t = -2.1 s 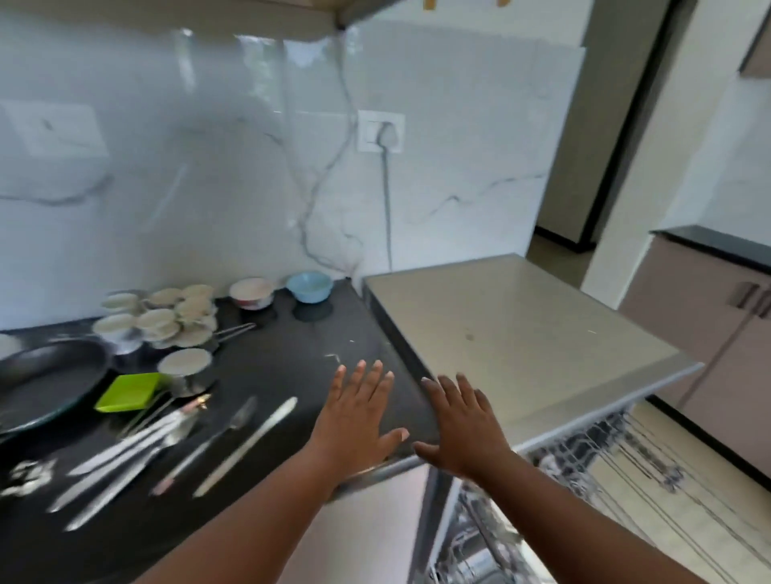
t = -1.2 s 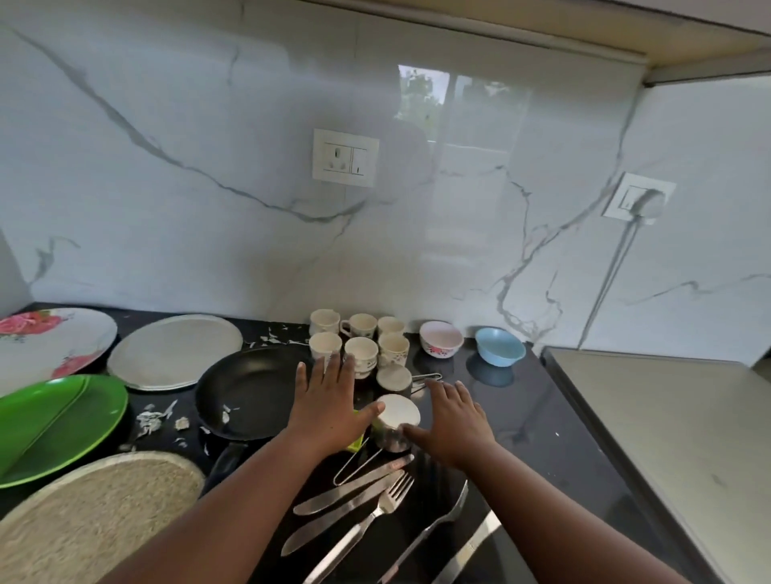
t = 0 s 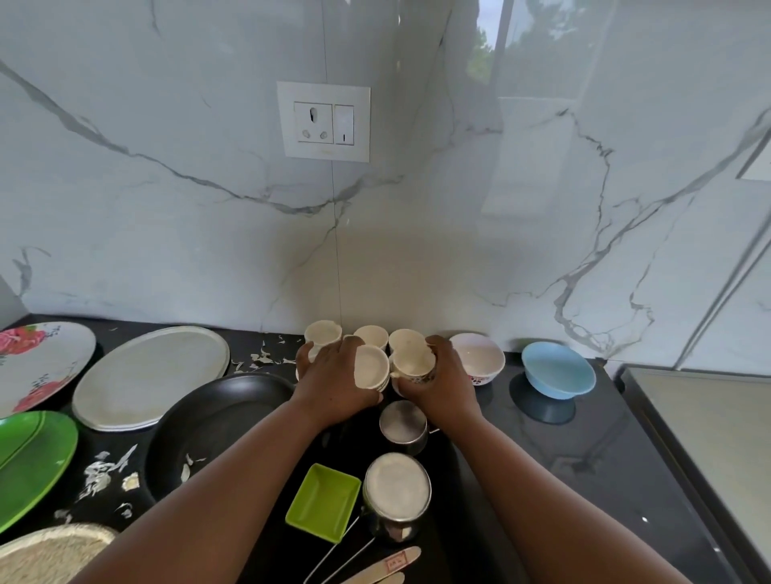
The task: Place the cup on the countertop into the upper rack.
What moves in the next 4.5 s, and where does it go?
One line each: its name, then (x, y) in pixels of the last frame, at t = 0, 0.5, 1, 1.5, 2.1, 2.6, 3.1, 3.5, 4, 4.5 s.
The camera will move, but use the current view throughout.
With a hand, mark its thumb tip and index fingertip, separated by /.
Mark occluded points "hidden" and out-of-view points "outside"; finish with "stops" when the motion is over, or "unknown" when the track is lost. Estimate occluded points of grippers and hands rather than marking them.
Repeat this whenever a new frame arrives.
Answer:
white cup with brown patterned rim: (370, 367) (475, 337) outside hidden outside outside outside outside outside outside
white cup with brown floral rim: (413, 362) (573, 374) hidden hidden outside outside outside outside outside outside
left hand: (381, 391)/(363, 342) (509, 371)/(452, 308) outside unknown
right hand: (393, 381)/(423, 342) (592, 377)/(576, 359) unknown

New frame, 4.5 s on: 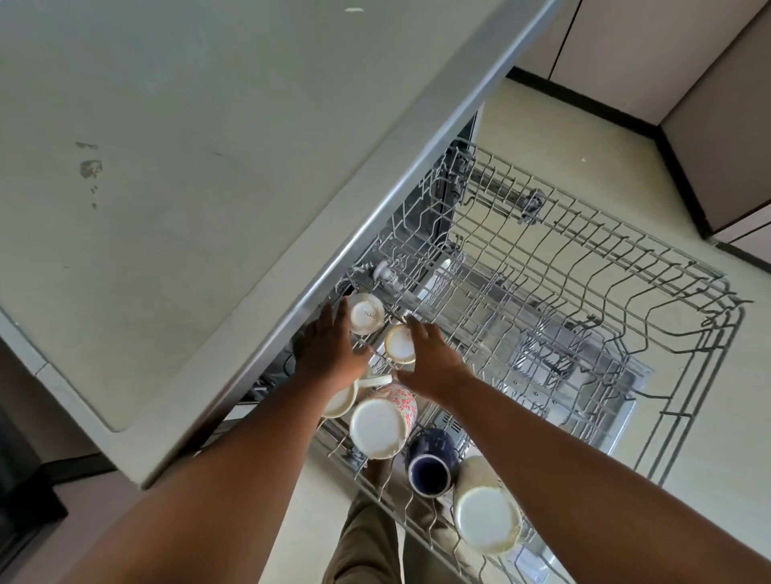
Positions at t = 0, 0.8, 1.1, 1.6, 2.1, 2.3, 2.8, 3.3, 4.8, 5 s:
white cup with brown patterned rim: (364, 314) (381, 321) (365, 307) (368, 310) (366, 307) (364, 308) (364, 307) (364, 308) stops
white cup with brown floral rim: (401, 344) (402, 350) (402, 350) (394, 338) (387, 329) (384, 331) (375, 326) (382, 333) (405, 346) (405, 346)
left hand: (371, 343)/(342, 292) (370, 328)/(381, 301) (362, 319)/(372, 288) (358, 313)/(362, 281) (352, 316)/(357, 277) (355, 315)/(359, 278) (352, 323)/(354, 276) (355, 325)/(350, 274) (389, 351)/(363, 297) (402, 389)/(381, 318)
right hand: (394, 376)/(408, 311) (398, 364)/(399, 321) (399, 364)/(401, 322) (384, 352)/(396, 309) (375, 343)/(391, 304) (373, 346)/(393, 310) (367, 347)/(385, 303) (367, 358)/(394, 293) (402, 377)/(422, 311) (406, 386)/(430, 310)

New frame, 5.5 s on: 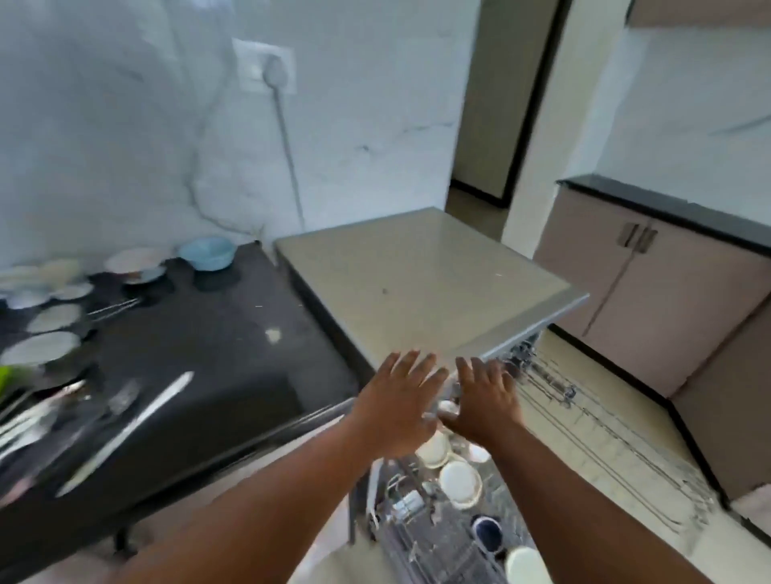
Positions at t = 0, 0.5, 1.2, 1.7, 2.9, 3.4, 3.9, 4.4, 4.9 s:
white cup with blue flower: hidden outside outside outside (110, 253) (394, 306) (516, 421) (503, 447) (499, 479)
white cup with blue flower: hidden (55, 276) (55, 276) (45, 269) (175, 241) (483, 312) (626, 498) (550, 495) (525, 498)
left hand: (440, 412)/(448, 360) (101, 442)/(55, 378) outside outside (120, 255)/(83, 233) (408, 301)/(401, 295) (530, 437)/(509, 407) (506, 446)/(501, 412) (501, 480)/(511, 456)
right hand: (430, 406)/(462, 349) (129, 444)/(147, 352) (72, 317)/(100, 275) (31, 280)/(56, 253) (165, 223)/(163, 220) (485, 298)/(472, 301) (626, 502)/(623, 500) (538, 485)/(565, 490) (514, 490)/(536, 488)

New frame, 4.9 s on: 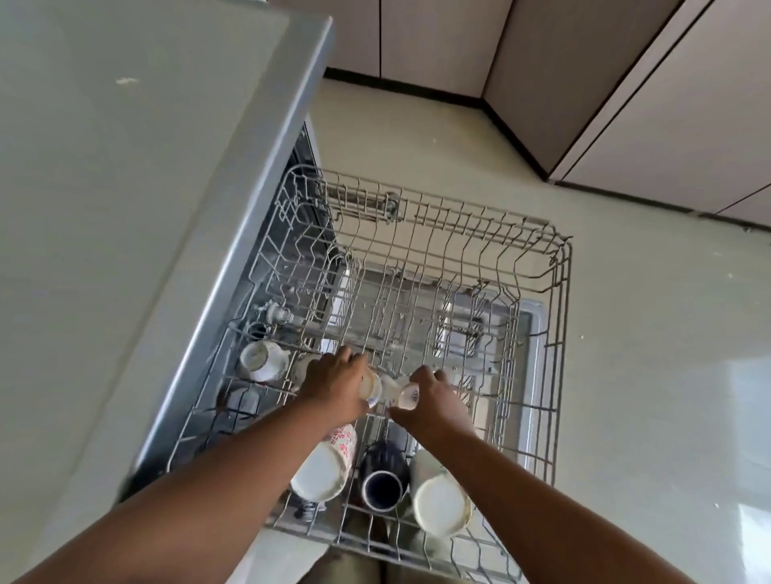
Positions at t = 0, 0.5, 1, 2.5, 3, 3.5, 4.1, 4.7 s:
left hand: (369, 402)/(365, 357) (388, 398)/(363, 356) (383, 395)/(363, 348) unknown
right hand: (387, 411)/(409, 379) (377, 406)/(404, 370) (384, 416)/(402, 367) outside unknown

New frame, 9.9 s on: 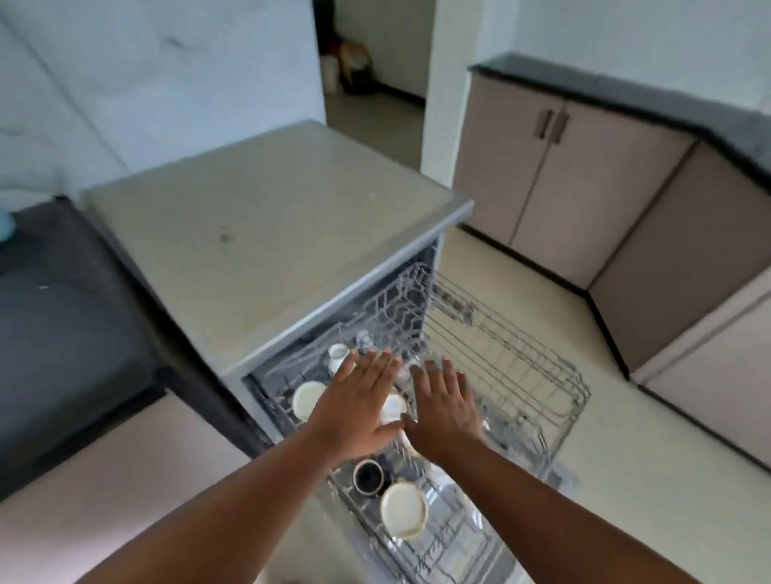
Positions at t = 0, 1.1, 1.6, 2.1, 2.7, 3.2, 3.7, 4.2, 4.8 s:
small green square dish: hidden outside outside outside outside outside (125, 224) (453, 318) (402, 338)
left hand: (403, 426)/(390, 364) outside outside outside outside outside (132, 254)/(124, 192) (396, 313)/(398, 285) (386, 368)/(359, 332)
right hand: (400, 406)/(417, 356) outside outside outside outside outside (135, 201)/(114, 224) (459, 301)/(450, 321) (393, 332)/(409, 334)

